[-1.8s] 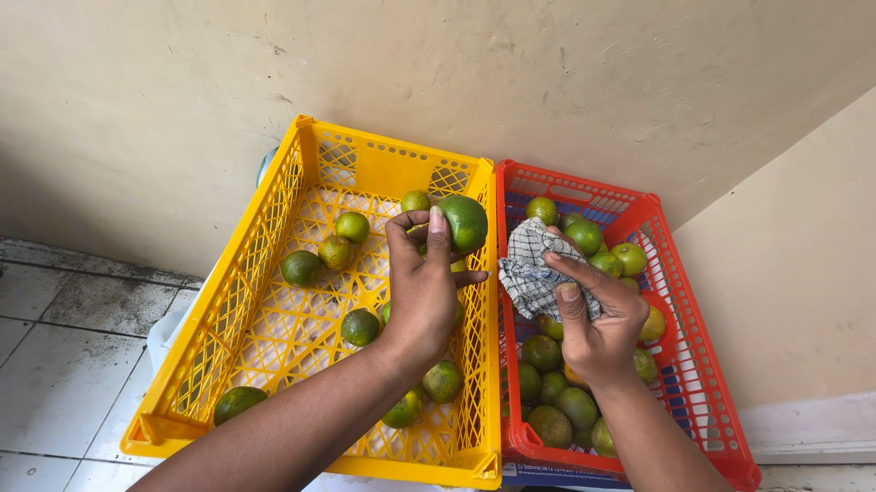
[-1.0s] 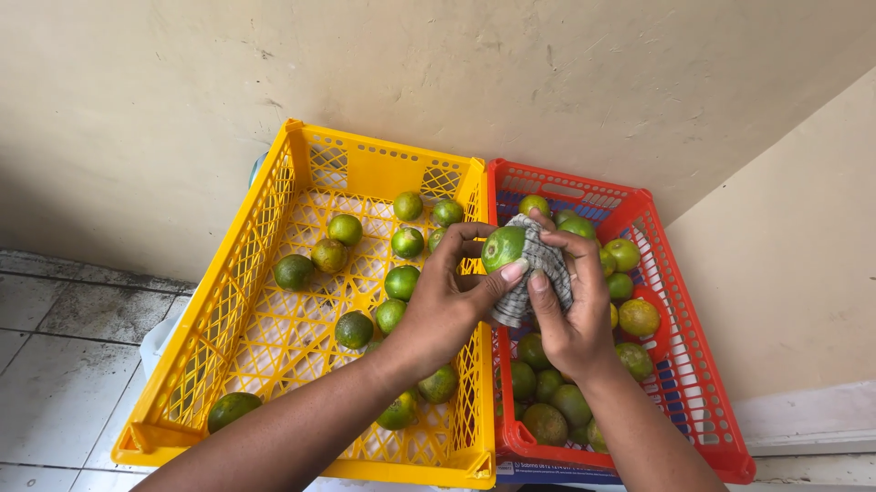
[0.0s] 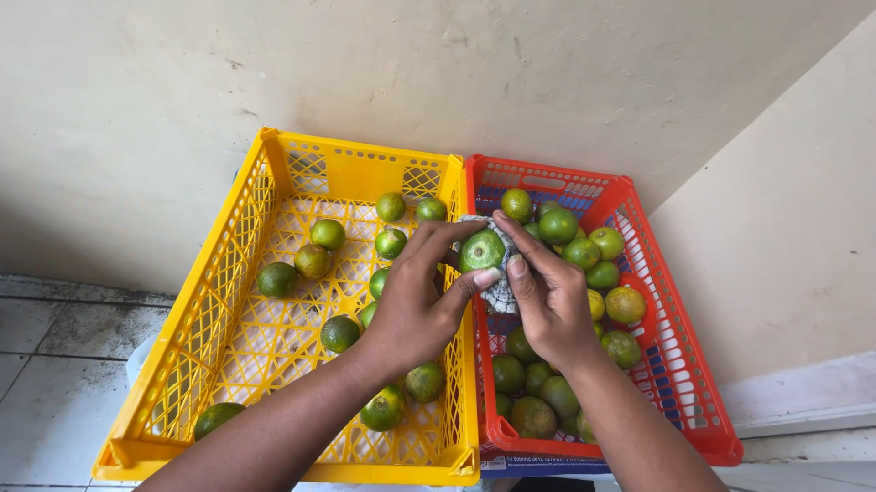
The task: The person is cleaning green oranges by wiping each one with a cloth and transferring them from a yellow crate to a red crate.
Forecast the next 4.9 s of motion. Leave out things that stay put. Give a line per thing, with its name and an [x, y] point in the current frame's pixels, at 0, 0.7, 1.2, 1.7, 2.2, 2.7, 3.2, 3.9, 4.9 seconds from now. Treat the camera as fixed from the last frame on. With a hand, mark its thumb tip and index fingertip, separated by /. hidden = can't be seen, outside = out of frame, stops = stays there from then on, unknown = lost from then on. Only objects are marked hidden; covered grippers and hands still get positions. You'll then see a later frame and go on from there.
checkered cloth: [502, 271] [510, 273] [491, 253] [486, 259] [498, 268] [500, 269] [499, 268] [500, 252] [484, 251]
dark green orange: [482, 253] [491, 272] [469, 247] [463, 253] [472, 249] [478, 252] [475, 250] [473, 249] [461, 245]
left hand: [486, 270]/[481, 223] [479, 272]/[502, 238] [472, 251]/[479, 229] [461, 246]/[467, 234] [451, 245]/[462, 228] [480, 262]/[476, 230] [472, 248]/[480, 224] [475, 250]/[484, 206] [447, 238]/[453, 226]
right hand: [514, 265]/[495, 220] [532, 259]/[502, 224] [494, 275]/[489, 235] [486, 277]/[480, 239] [487, 277]/[490, 226] [491, 276]/[497, 232] [483, 281]/[490, 233] [495, 280]/[494, 248] [486, 272]/[473, 242]

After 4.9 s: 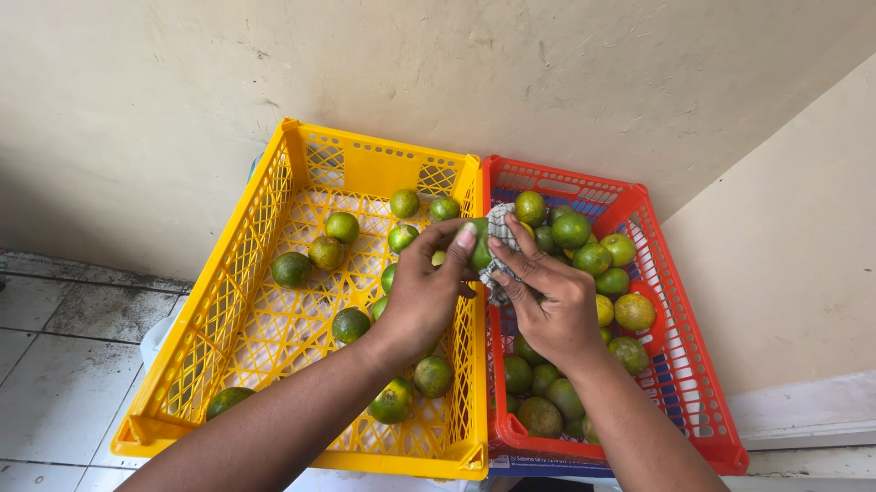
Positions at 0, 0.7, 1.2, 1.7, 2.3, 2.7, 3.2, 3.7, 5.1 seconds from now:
checkered cloth: [500, 250] [521, 271] [515, 272] [503, 274] [527, 276] [519, 277] [511, 268] [509, 269] [525, 272]
dark green orange: [476, 243] [499, 252] [491, 248] [481, 223] [505, 259] [507, 251] [493, 248] [486, 248] [500, 254]
left hand: [463, 235]/[468, 225] [481, 249]/[488, 223] [477, 249]/[481, 223] [458, 226]/[464, 203] [507, 274]/[505, 223] [499, 263]/[503, 219] [482, 249]/[489, 218] [472, 247]/[486, 221] [500, 268]/[501, 232]
right hand: [500, 271]/[490, 241] [536, 254]/[522, 224] [525, 250]/[509, 223] [520, 257]/[506, 223] [550, 258]/[529, 205] [537, 272]/[527, 217] [508, 281]/[508, 230] [504, 280]/[501, 239] [533, 260]/[518, 223]

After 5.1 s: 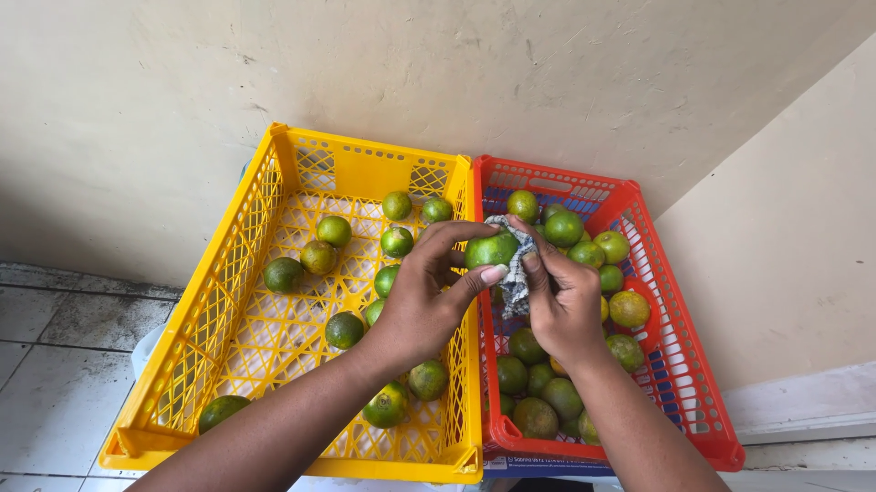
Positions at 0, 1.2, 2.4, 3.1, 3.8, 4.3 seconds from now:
checkered cloth: [517, 271] [520, 276] [505, 278] [506, 278] [503, 276] [492, 276]
left hand: [492, 267]/[493, 231] [475, 260]/[499, 217] [465, 244]/[474, 220] [468, 244]/[480, 215] [476, 249]/[485, 216] [487, 256]/[489, 217]
right hand: [525, 258]/[510, 222] [531, 271]/[522, 224] [507, 272]/[506, 224] [509, 276]/[507, 223] [518, 270]/[512, 222] [501, 274]/[498, 221]

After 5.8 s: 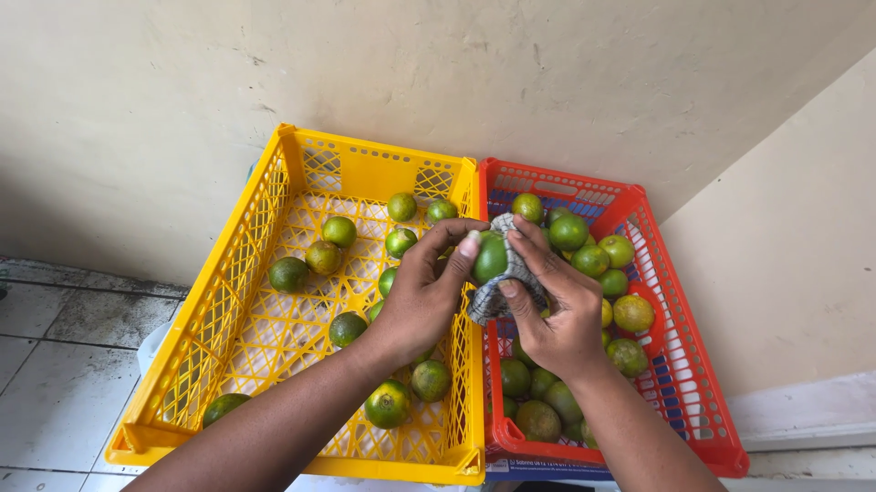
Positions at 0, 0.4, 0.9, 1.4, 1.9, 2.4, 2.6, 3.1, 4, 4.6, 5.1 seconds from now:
checkered cloth: [504, 273] [514, 276] [548, 294] [550, 274] [543, 273] [546, 274] [570, 253] [552, 247] [499, 271] [479, 293] [552, 283]
dark green orange: [489, 257] [505, 255] [454, 243] [397, 274] [335, 307] stops
left hand: [470, 243]/[487, 224] [491, 271]/[505, 230] [459, 251]/[441, 209] [413, 293]/[413, 269] [402, 254]/[384, 242] [515, 312]/[505, 255] [500, 306]/[501, 281] [465, 246]/[476, 243] [453, 283]/[450, 234] [483, 259]/[488, 266] [492, 249]/[462, 276]
right hand: [508, 277]/[509, 229] [515, 274]/[509, 224] [613, 224]/[602, 222] [567, 251]/[588, 223] [594, 233]/[585, 222] [572, 265]/[561, 242] [617, 250]/[608, 225] [627, 237]/[620, 218] [531, 291]/[549, 281] [491, 294]/[489, 256] [611, 227]/[609, 235]

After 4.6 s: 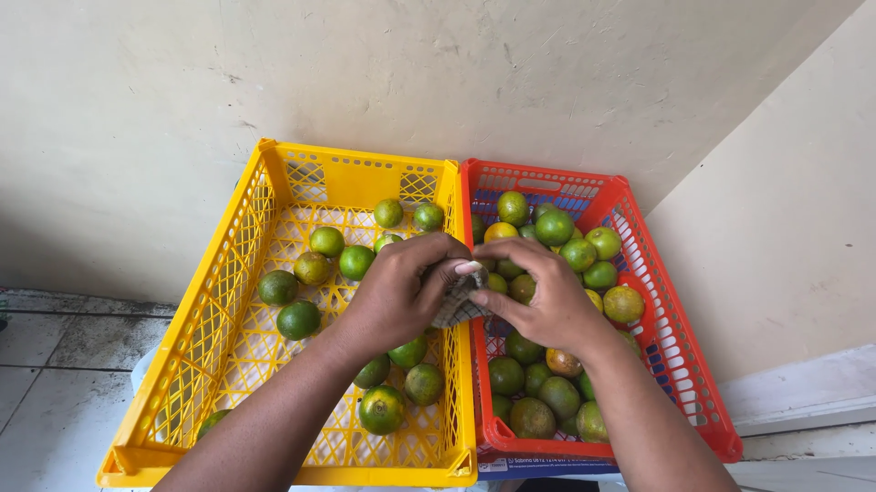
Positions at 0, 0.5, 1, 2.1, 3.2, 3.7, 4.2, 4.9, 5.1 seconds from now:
checkered cloth: [463, 294] [534, 280] [516, 285] [513, 282] [525, 283] [587, 234] [557, 286] [556, 281] [534, 275]
light green orange: [494, 284] [494, 284] [494, 284] [494, 284] [494, 284] [494, 284] [494, 274] [493, 260] [493, 256]
left hand: [464, 260]/[469, 267] [472, 249]/[447, 278] [481, 288]/[480, 289] [460, 265]/[435, 244] [467, 253]/[464, 257] [448, 239]/[444, 232] [458, 255]/[458, 255] [461, 262]/[461, 262] [468, 266]/[459, 252]
right hand: [475, 294]/[473, 257] [589, 220]/[588, 228] [549, 245]/[563, 206] [535, 267]/[544, 218] [558, 253]/[556, 253] [570, 238]/[589, 223] [492, 316]/[487, 280] [473, 301]/[494, 267] [501, 262]/[510, 242]

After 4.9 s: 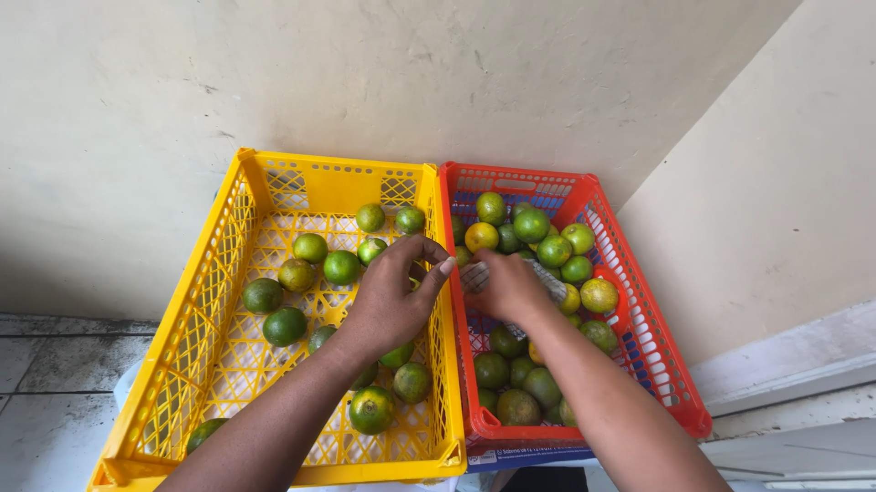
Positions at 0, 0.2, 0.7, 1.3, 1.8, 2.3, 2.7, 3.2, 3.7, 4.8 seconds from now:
checkered cloth: [537, 279] [514, 273] [494, 283] [458, 279] [450, 262] [450, 265] [456, 281] [464, 278] [458, 284] [461, 290]
light green orange: [475, 260] [474, 256] [438, 244] [426, 242] [432, 254] [428, 252] [439, 253] [446, 253] [447, 246] [443, 255]
left hand: [443, 263]/[444, 263] [450, 266]/[442, 253] [445, 253]/[433, 230] [434, 242]/[433, 228] [425, 243]/[434, 237] [429, 248]/[433, 234] [435, 255]/[439, 231] [454, 271]/[448, 227] [434, 255]/[445, 240] [449, 263]/[450, 233]
right hand: [457, 301]/[476, 268] [482, 262]/[491, 242] [482, 246]/[491, 238] [527, 263]/[462, 258] [456, 280]/[445, 241] [448, 284]/[447, 233] [458, 280]/[459, 229] [486, 259]/[468, 223] [476, 264]/[468, 222] [461, 282]/[460, 231]

